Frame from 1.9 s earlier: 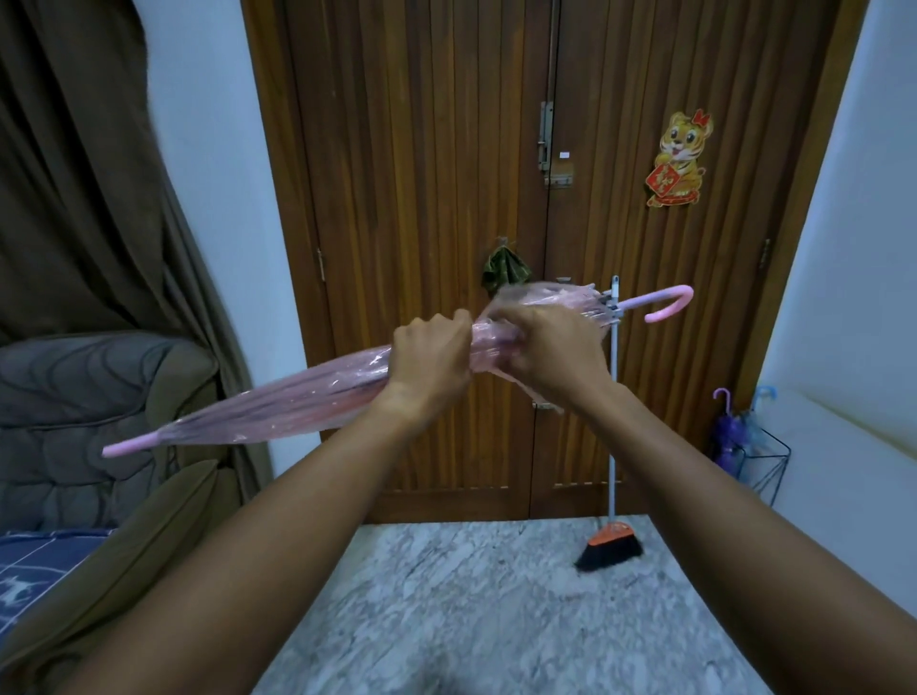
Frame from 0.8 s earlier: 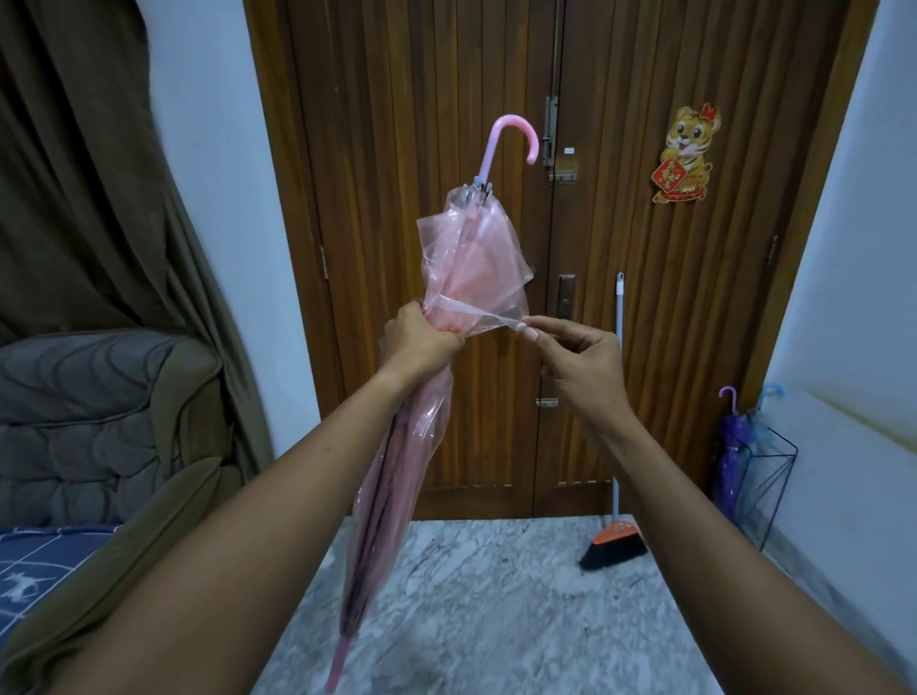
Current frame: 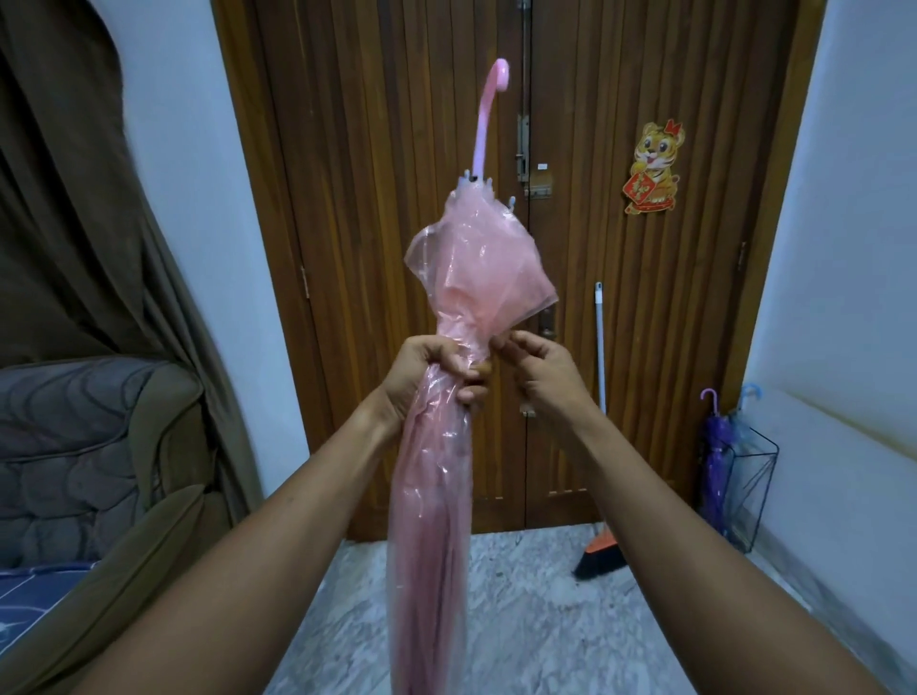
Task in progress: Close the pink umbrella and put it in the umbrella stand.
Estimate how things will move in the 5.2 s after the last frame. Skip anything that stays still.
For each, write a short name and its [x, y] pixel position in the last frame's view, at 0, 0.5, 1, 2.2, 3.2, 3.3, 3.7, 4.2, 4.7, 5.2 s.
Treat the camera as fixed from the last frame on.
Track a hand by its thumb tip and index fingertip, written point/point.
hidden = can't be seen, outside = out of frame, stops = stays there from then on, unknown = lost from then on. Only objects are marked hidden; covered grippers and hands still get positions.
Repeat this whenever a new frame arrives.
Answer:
pink umbrella: [441, 416] [465, 394] [461, 460] [442, 411] [446, 428] [441, 425] [440, 399] [435, 424] [449, 427] [442, 420]
left hand: [475, 378]/[494, 366] [497, 368]/[498, 376] [485, 402]/[468, 379] [453, 379]/[461, 363] [447, 412]/[464, 397] [442, 407]/[460, 393] [466, 403]/[459, 367] [438, 409]/[455, 375] [459, 356]/[453, 353] [427, 355]/[435, 349]
right hand: [489, 337]/[485, 343] [501, 334]/[491, 332] [451, 364]/[461, 370] [465, 359]/[468, 373] [470, 375]/[465, 374] [473, 374]/[469, 376] [453, 376]/[462, 376] [468, 388]/[472, 386] [452, 379]/[454, 379] [444, 381]/[446, 377]

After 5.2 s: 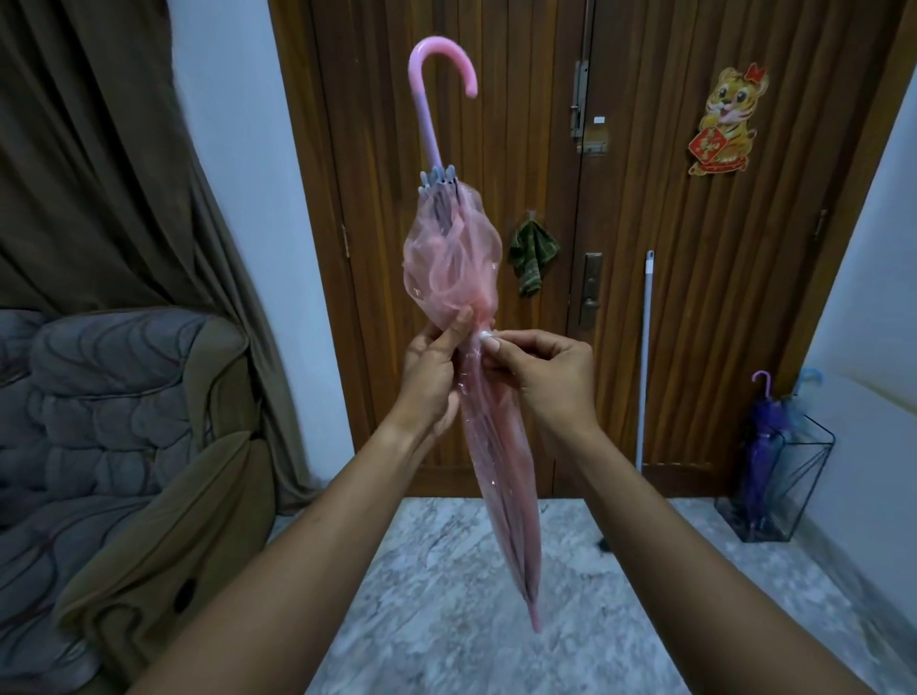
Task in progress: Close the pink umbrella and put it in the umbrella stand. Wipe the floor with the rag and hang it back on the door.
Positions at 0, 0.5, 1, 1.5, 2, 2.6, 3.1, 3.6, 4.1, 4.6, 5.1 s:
pink umbrella: [484, 384] [467, 375] [469, 362] [625, 338] [750, 315] [812, 304] [825, 360] [799, 412] [802, 400] [787, 362] [787, 362]
left hand: [471, 316]/[480, 310] [472, 315]/[491, 315] [483, 314]/[504, 318] [638, 313]/[635, 306] [753, 313]/[748, 299] [827, 299]/[827, 286] [820, 369]/[821, 364] [795, 424]/[796, 422] [792, 408]/[783, 408] [729, 366]/[727, 367] [614, 283]/[615, 279]
right hand: [489, 344]/[490, 339] [482, 343]/[484, 344] [490, 340]/[506, 329] [630, 331]/[641, 312] [747, 320]/[752, 305] [821, 309]/[825, 304] [818, 376]/[823, 374] [794, 423]/[796, 423] [802, 411]/[817, 409] [750, 361]/[757, 362] [630, 281]/[631, 277]

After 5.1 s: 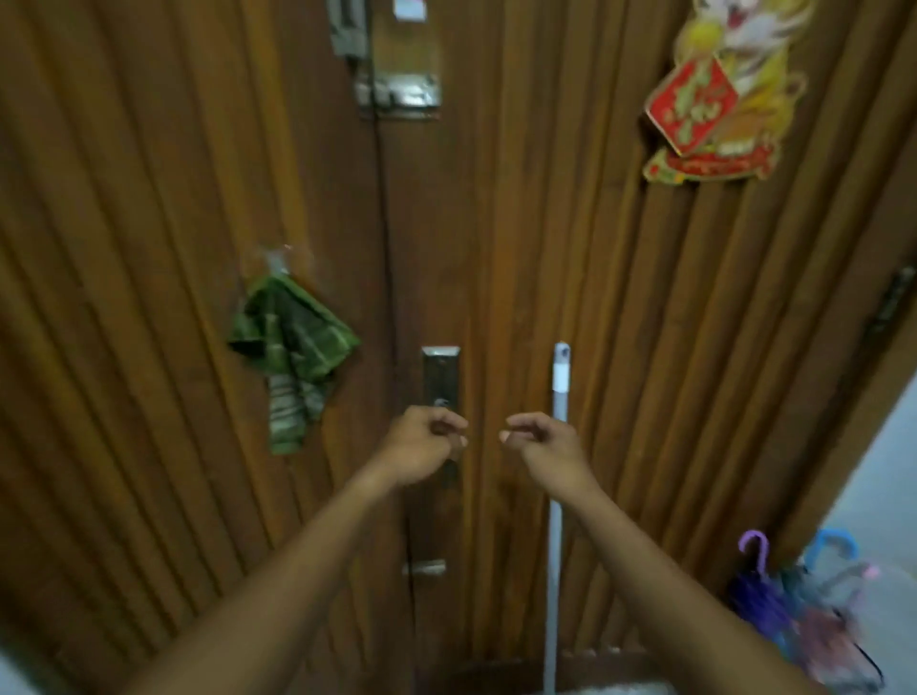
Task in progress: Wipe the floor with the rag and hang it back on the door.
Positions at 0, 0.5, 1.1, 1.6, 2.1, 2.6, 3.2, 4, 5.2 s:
green striped rag: [294, 351] [294, 351] [286, 361] [368, 349] outside outside outside outside outside
left hand: [460, 446]/[464, 436] [235, 359]/[247, 356] [237, 314]/[234, 292] [321, 261]/[300, 262] [795, 665]/[808, 672] outside outside outside outside
right hand: [501, 438]/[503, 427] [279, 382]/[283, 374] [269, 313]/[280, 309] [391, 284]/[382, 288] outside outside outside outside outside

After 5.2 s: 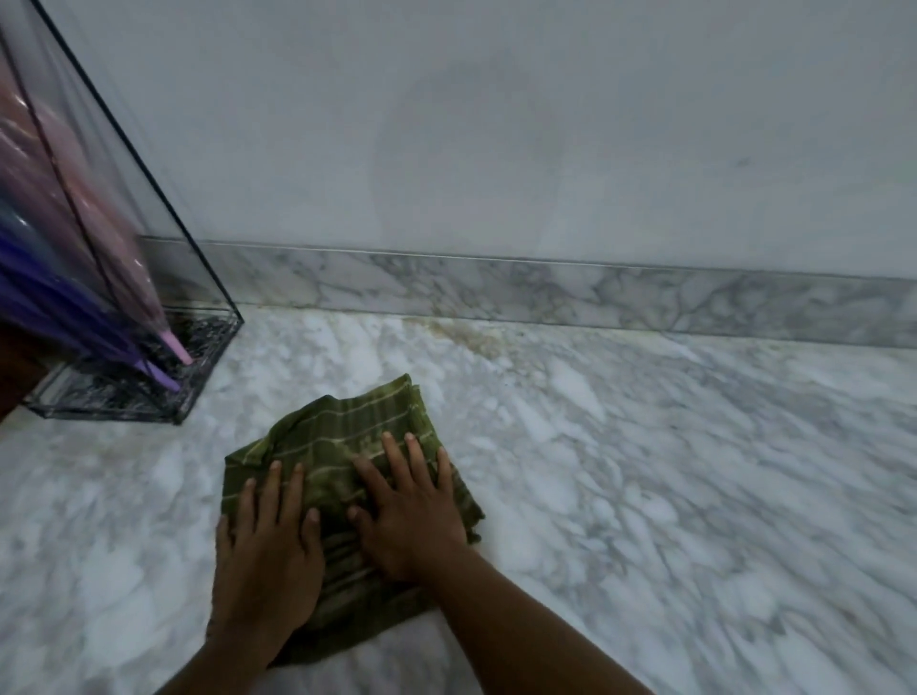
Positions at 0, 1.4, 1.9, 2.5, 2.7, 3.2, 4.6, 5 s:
green striped rag: [341, 509] outside outside outside outside outside outside outside
left hand: [311, 513]/[291, 479] outside/[729, 624] outside outside outside outside outside outside
right hand: [351, 502]/[354, 451] [820, 667]/[799, 591] outside outside outside outside outside outside

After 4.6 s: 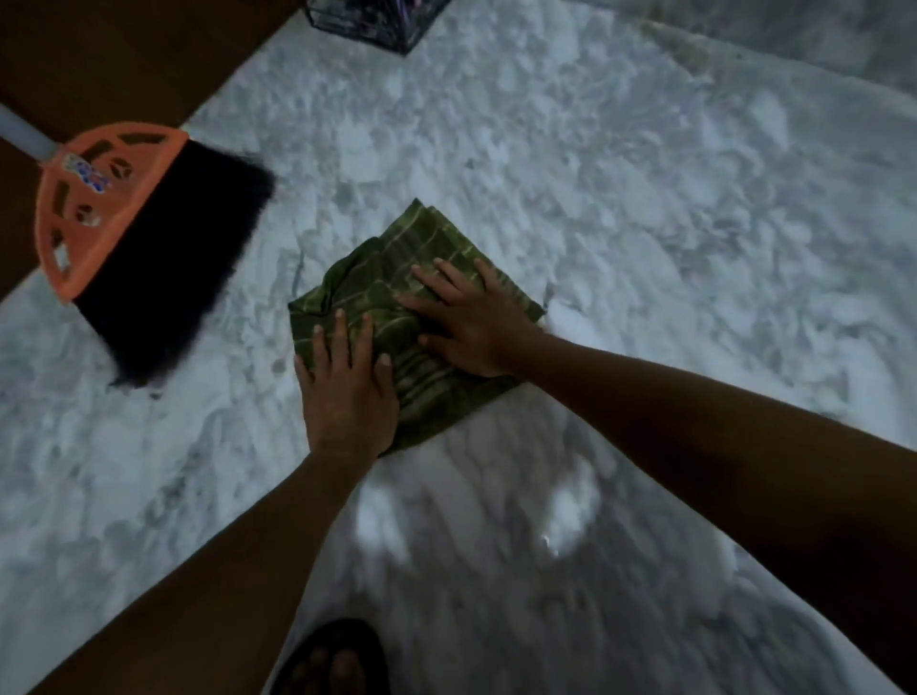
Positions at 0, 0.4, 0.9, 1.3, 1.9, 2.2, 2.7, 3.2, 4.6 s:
green striped rag: [405, 327] [585, 478] outside outside hidden hidden hidden hidden hidden
left hand: [380, 356]/[363, 322] [569, 527]/[548, 465] outside outside unknown
right hand: [421, 340]/[402, 298] [616, 505]/[599, 438] outside outside unknown

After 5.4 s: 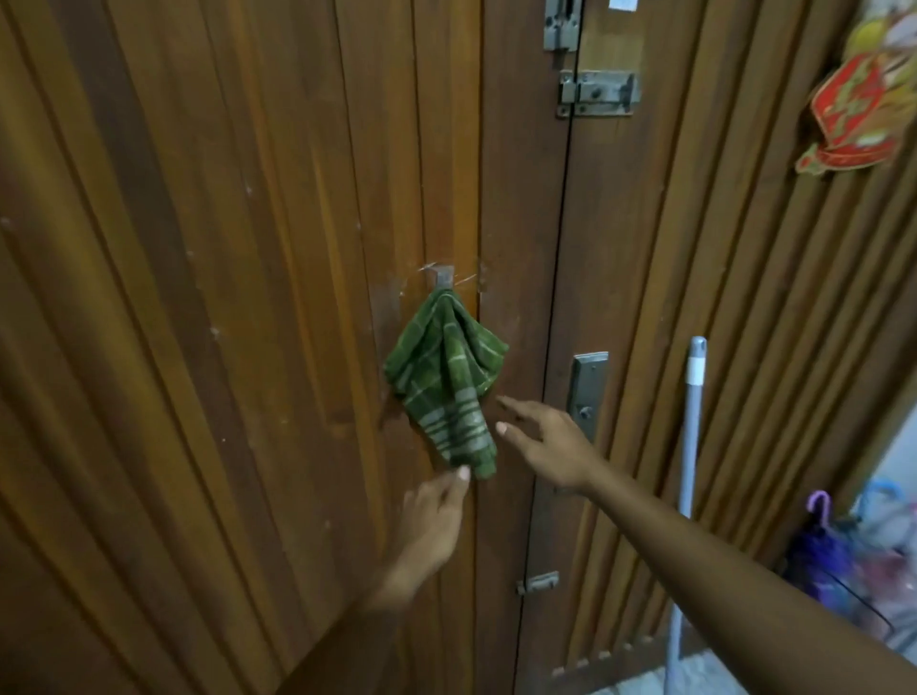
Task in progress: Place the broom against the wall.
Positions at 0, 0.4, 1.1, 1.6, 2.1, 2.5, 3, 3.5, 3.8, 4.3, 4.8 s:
broom with gray handle and orange head: [686, 494] [686, 494] [686, 494] [694, 501] [714, 497] [748, 519] outside outside hidden hidden outside
left hand: [467, 463]/[476, 488] [622, 523]/[618, 517] [707, 445]/[697, 434] [691, 449]/[692, 446] [717, 459]/[711, 450] [777, 466]/[761, 480] outside outside unknown
right hand: [497, 421]/[497, 393] [621, 449]/[612, 442] [700, 396]/[700, 394] [691, 414]/[680, 405] [722, 406]/[710, 394] [773, 428]/[764, 418] outside unknown

